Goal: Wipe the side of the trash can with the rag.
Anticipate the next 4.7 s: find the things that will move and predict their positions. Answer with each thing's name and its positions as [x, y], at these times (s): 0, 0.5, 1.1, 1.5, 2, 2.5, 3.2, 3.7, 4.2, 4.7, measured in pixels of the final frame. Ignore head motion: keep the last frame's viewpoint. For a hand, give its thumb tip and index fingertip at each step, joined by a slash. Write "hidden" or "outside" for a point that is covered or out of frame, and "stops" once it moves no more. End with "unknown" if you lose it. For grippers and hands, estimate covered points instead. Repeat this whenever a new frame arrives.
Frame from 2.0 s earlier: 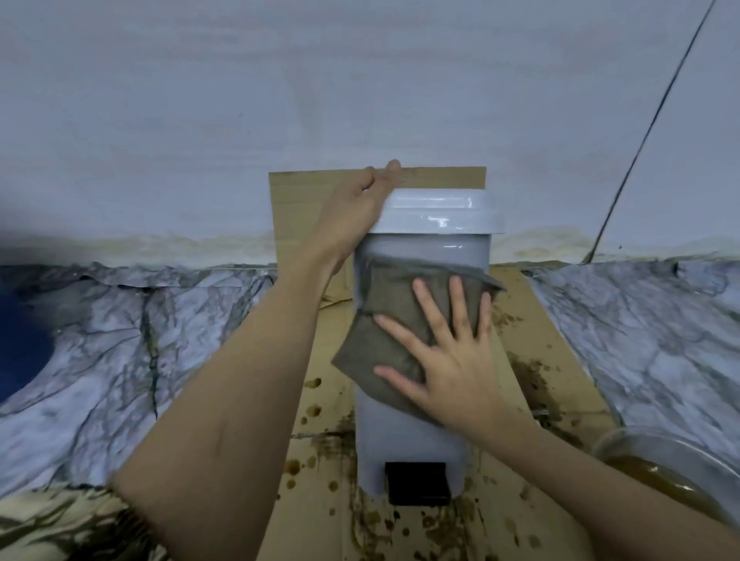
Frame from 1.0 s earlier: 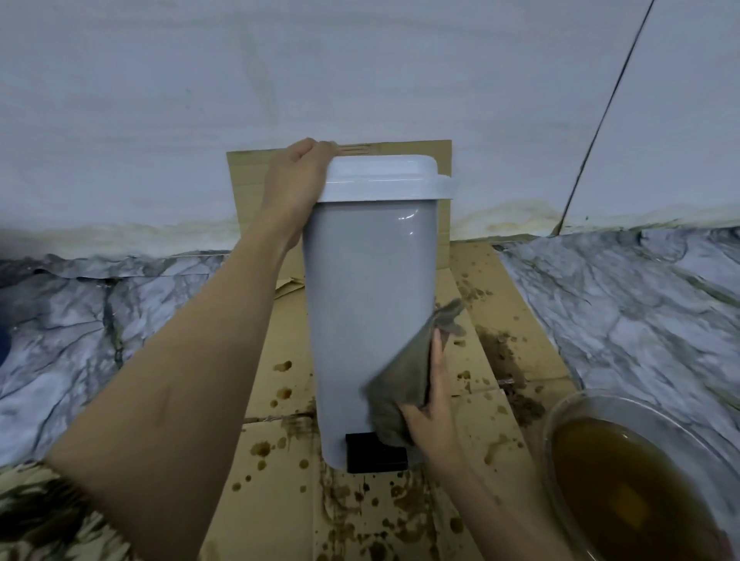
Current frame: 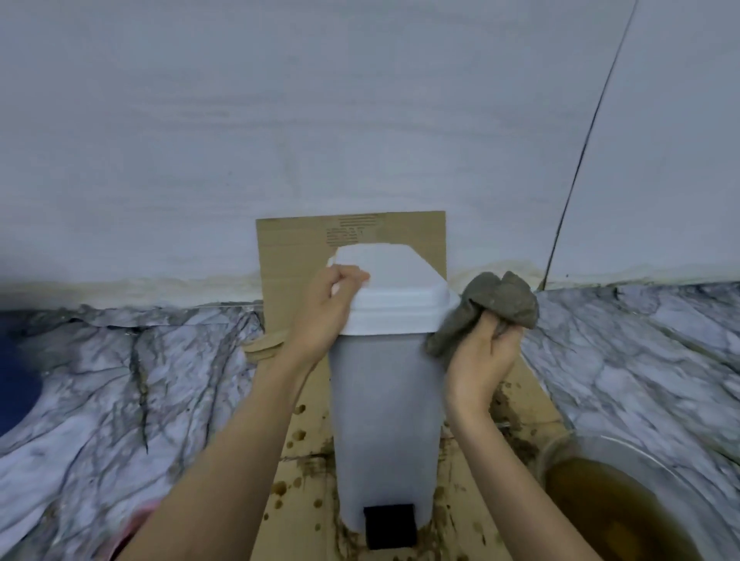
gray pedal trash can with white lid: [387, 382] [390, 443] [403, 492] [403, 492] [403, 492] [387, 435] [411, 423] [413, 410] [376, 429] [376, 439]
olive-gray rag: [486, 307] [387, 351] [410, 293] [429, 233] [383, 354] [382, 354] [443, 356] [445, 351] [428, 338] [428, 339]
left hand: [361, 277]/[373, 280] [347, 368]/[334, 326] [409, 249]/[370, 198] [341, 185]/[345, 187] [337, 304]/[339, 299] [350, 319]/[331, 317] [380, 361]/[339, 331] [334, 299]/[297, 300] [286, 356]/[214, 369] [389, 332]/[364, 351]
right hand: [494, 301]/[502, 283] [379, 352]/[391, 328] [424, 229]/[406, 217] [499, 185]/[499, 178] [445, 358]/[449, 355] [431, 374]/[444, 382] [484, 314]/[487, 313] [475, 351]/[539, 345] [452, 319]/[478, 301] [458, 332]/[481, 310]

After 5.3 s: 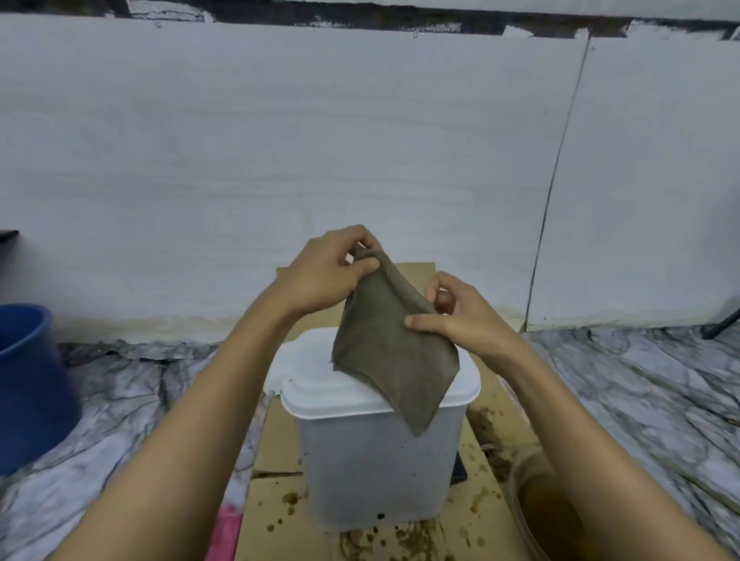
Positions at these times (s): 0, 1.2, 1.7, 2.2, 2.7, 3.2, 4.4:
gray pedal trash can with white lid: [377, 428] [377, 428] [376, 411] [376, 410] [374, 410] [371, 406] [367, 387]
olive-gray rag: [391, 341] [372, 367] [399, 338] [462, 334] [404, 366] [397, 357] [387, 337]
left hand: [377, 260]/[384, 259] [335, 339]/[335, 321] [323, 348]/[330, 336] [330, 345]/[336, 338] [326, 352]/[332, 346] [325, 343]/[332, 334] [325, 313]/[335, 316]
right hand: [404, 322]/[423, 310] [409, 355]/[407, 325] [370, 335]/[380, 321] [454, 317]/[451, 321] [400, 364]/[393, 374] [368, 362]/[360, 346] [373, 333]/[374, 320]

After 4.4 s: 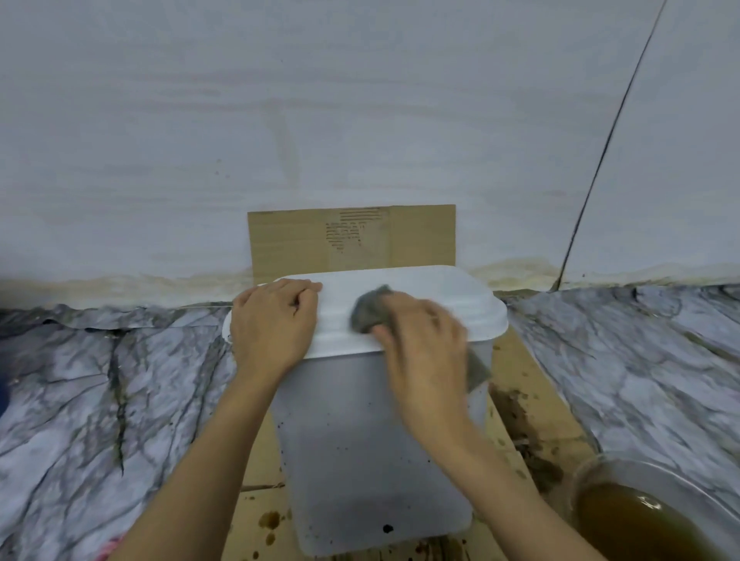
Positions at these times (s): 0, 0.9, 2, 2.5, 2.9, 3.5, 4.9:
gray pedal trash can with white lid: [372, 399] [375, 392] [378, 382] [380, 382] [376, 384] [376, 390] [373, 384]
olive-gray rag: [407, 330] [378, 376] [435, 381] [448, 456] [469, 360] [432, 282] [350, 373]
left hand: [303, 286]/[321, 289] [307, 266]/[310, 295] [319, 263]/[320, 277] [322, 266]/[328, 271] [319, 268]/[327, 268] [317, 274]/[326, 269] [306, 264]/[331, 270]
right hand: [383, 324]/[383, 299] [345, 382]/[363, 340] [432, 398]/[428, 357] [458, 467]/[446, 434] [466, 377]/[474, 349] [442, 291]/[434, 276] [318, 404]/[310, 365]

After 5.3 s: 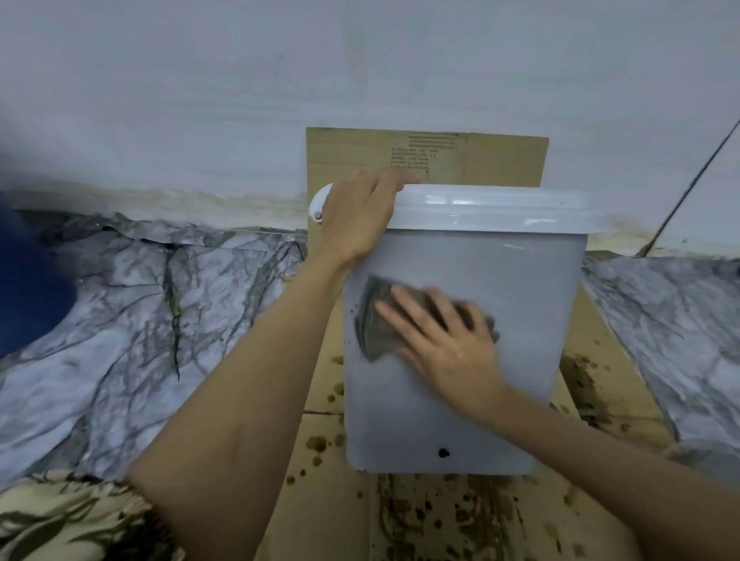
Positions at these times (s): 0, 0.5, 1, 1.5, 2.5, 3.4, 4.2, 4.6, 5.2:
gray pedal trash can with white lid: [457, 324] [460, 328] [457, 324] [457, 325] [455, 326] [455, 319] [452, 315] [453, 331] [512, 437]
olive-gray rag: [410, 319] [424, 463] [405, 377] [391, 428] [418, 278] [435, 417] [396, 395] [578, 300] [695, 298]
left hand: [389, 174]/[428, 182] [396, 180]/[436, 189] [395, 186]/[427, 187] [395, 185]/[424, 182] [381, 178]/[422, 182] [457, 227]/[430, 178] [449, 225]/[423, 176] [452, 243]/[430, 186] [489, 416]/[473, 306]
right hand: [401, 344]/[389, 302] [429, 499]/[390, 469] [419, 383]/[408, 349] [371, 460]/[349, 418] [400, 291]/[370, 251] [428, 440]/[414, 398] [368, 409]/[378, 367] [595, 302]/[579, 295] [728, 285]/[706, 249]

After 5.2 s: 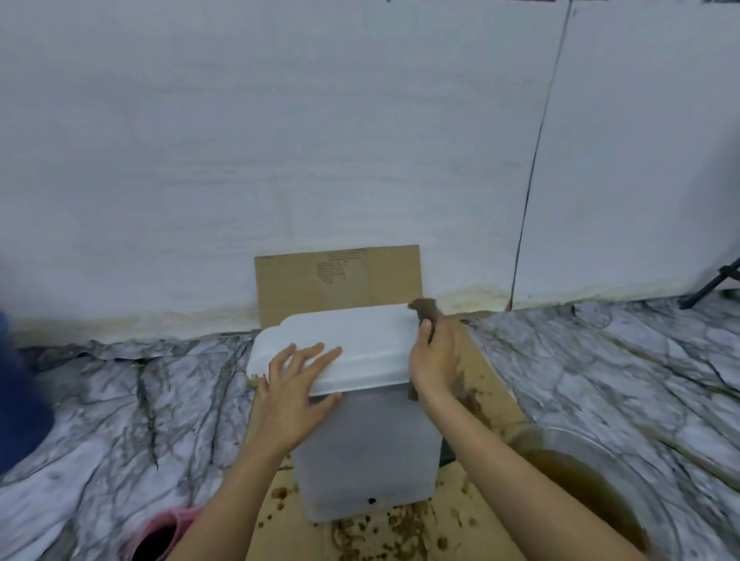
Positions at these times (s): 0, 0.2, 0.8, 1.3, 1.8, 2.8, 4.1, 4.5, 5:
gray pedal trash can with white lid: [358, 405] [362, 407] [365, 398] [356, 407] [361, 401] [374, 411] [373, 412] [370, 405] [372, 357]
olive-gray rag: [430, 330] [399, 351] [384, 341] [389, 353] [397, 311] [399, 402] [384, 392] [403, 397] [403, 344]
left hand: [343, 394]/[337, 350] [336, 405]/[336, 350] [321, 302]/[310, 294] [326, 322]/[321, 327] [323, 331]/[328, 349] [323, 354]/[327, 361] [310, 364]/[332, 356] [351, 391]/[363, 362] [348, 272]/[359, 277]
right hand: [430, 322]/[432, 308] [367, 335]/[366, 319] [361, 394]/[399, 360] [355, 378]/[388, 341] [407, 320]/[407, 297] [371, 445]/[363, 405] [350, 452]/[351, 426] [368, 432]/[365, 390] [377, 360]/[377, 342]

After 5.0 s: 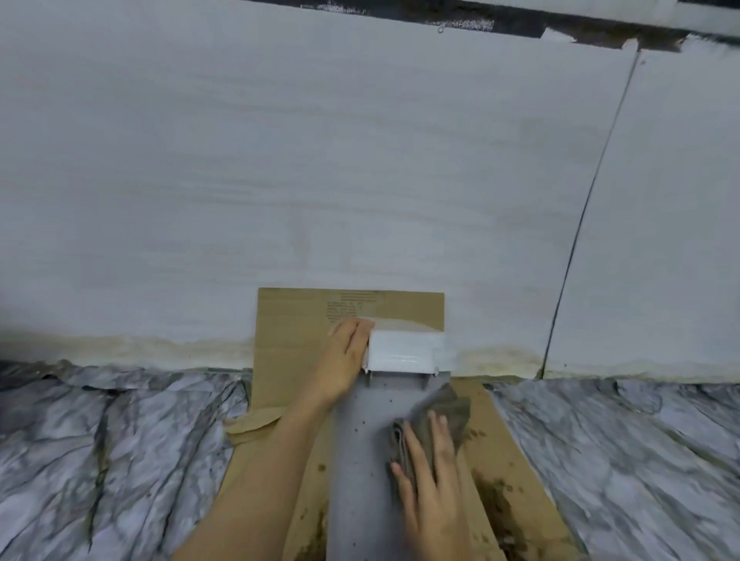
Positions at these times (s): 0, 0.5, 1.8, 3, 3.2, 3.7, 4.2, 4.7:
gray pedal trash can with white lid: [387, 451] [388, 446] [379, 450] [386, 446] [388, 443] [391, 435] [387, 445] [382, 450]
olive-gray rag: [430, 434] [378, 413] [344, 492] outside [406, 551] outside [416, 385] [435, 369]
left hand: [367, 327]/[379, 334] [360, 314]/[372, 325] [352, 312]/[367, 318] [362, 305]/[369, 327] [358, 307]/[365, 330] [362, 303]/[365, 324] [361, 303]/[369, 325] [354, 309]/[362, 323]
right hand: [396, 462]/[396, 428] [355, 444]/[347, 411] [332, 517]/[323, 480] outside outside/[381, 535] outside [422, 386]/[433, 357] [446, 364]/[445, 346]

